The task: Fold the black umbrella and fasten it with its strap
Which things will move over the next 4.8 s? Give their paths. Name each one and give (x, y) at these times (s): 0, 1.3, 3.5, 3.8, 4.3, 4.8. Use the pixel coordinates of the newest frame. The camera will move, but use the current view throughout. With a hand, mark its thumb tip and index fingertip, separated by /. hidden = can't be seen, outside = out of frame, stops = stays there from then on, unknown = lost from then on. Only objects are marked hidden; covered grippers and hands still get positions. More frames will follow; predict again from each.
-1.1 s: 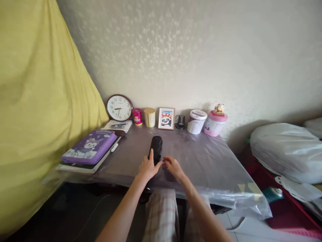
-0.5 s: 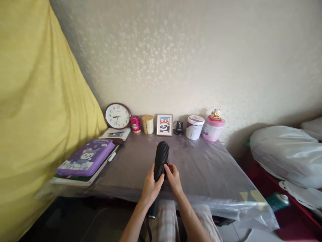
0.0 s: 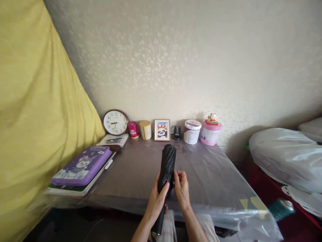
black folding umbrella: (166, 176) (175, 183) (169, 176) (168, 180) (168, 181) (176, 177)
left hand: (169, 183)/(162, 175) (165, 205)/(159, 181) (159, 194)/(154, 208) (157, 193)/(157, 204) (158, 193)/(157, 191) (160, 195)/(156, 208)
right hand: (175, 172)/(175, 175) (181, 167)/(177, 170) (186, 180)/(185, 177) (194, 184)/(193, 183) (199, 184)/(197, 185) (207, 183)/(203, 184)

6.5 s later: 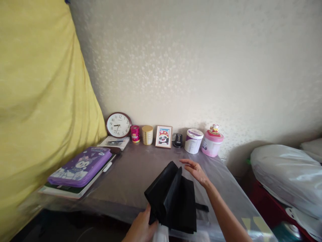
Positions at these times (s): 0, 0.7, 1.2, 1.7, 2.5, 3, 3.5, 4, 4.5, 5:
left hand: (157, 220)/(156, 204) (156, 221)/(155, 203) (153, 214)/(148, 191) (162, 198)/(166, 188) (152, 190)/(155, 199) (154, 200)/(143, 183) (155, 217)/(155, 194) (155, 218)/(153, 197) stops
right hand: (185, 168)/(181, 162) (176, 164)/(174, 162) (179, 162)/(177, 160) (180, 167)/(174, 163) (175, 167)/(173, 166) (170, 163)/(170, 165) (168, 165)/(169, 165) (157, 187)/(158, 185) (174, 157)/(173, 158) (194, 177)/(182, 171)

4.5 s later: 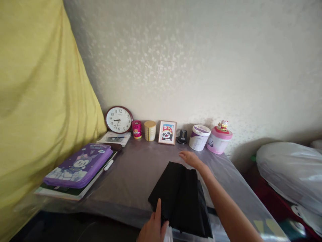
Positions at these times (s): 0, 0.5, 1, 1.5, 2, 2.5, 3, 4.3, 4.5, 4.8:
right hand: (180, 156)/(179, 156) (204, 178)/(190, 171) (202, 174)/(196, 175) (200, 176)/(193, 175) (180, 164)/(178, 164) (170, 163)/(169, 165) (169, 165)/(169, 166) (204, 177)/(199, 174) (209, 198)/(200, 193) (206, 203)/(198, 204)

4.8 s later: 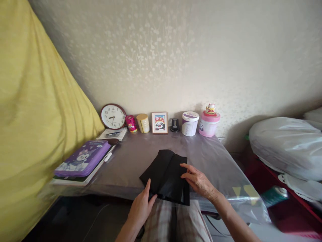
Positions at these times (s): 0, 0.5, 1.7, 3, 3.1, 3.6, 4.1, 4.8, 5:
left hand: (154, 194)/(149, 179) (153, 194)/(150, 179) (154, 195)/(153, 177) (153, 195)/(153, 186) stops
right hand: (188, 177)/(182, 178) (172, 160)/(167, 160) (154, 161)/(153, 163) (159, 162)/(156, 161) (154, 170)/(153, 169) (173, 147)/(172, 149) (188, 170)/(188, 175) (180, 164)/(180, 167) (174, 160)/(173, 160)

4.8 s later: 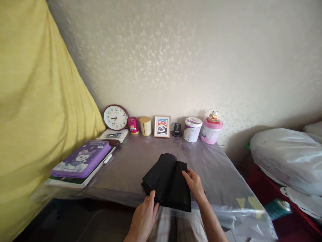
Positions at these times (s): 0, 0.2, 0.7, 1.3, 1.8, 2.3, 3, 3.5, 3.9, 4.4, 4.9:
left hand: (155, 203)/(153, 192) (154, 203)/(154, 192) (154, 203)/(153, 192) (154, 202)/(151, 182) (154, 202)/(156, 186) (154, 203)/(155, 187) (154, 202)/(154, 186) (154, 201)/(154, 186) (154, 201)/(154, 185) (155, 201)/(154, 186) (154, 201)/(147, 183)
right hand: (183, 171)/(182, 174) (177, 166)/(176, 166) (166, 162)/(169, 159) (162, 166)/(163, 160) (163, 174)/(158, 172) (161, 168)/(157, 166) (192, 169)/(190, 170) (186, 172)/(186, 174) (184, 167)/(182, 167) (168, 160)/(170, 158) (165, 165)/(163, 160)

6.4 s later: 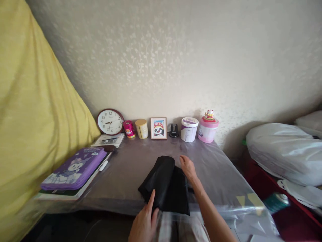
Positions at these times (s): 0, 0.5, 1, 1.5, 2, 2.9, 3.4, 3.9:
left hand: (154, 209)/(153, 191) (154, 208)/(152, 191) (155, 201)/(150, 190) (154, 202)/(150, 190) (154, 204)/(151, 190) (153, 208)/(151, 195) stops
right hand: (181, 158)/(179, 156) (187, 172)/(184, 174) (179, 177)/(174, 174) (169, 211)/(165, 212) (186, 173)/(184, 175) (166, 163)/(167, 163) (159, 182)/(156, 182) (169, 158)/(166, 156)

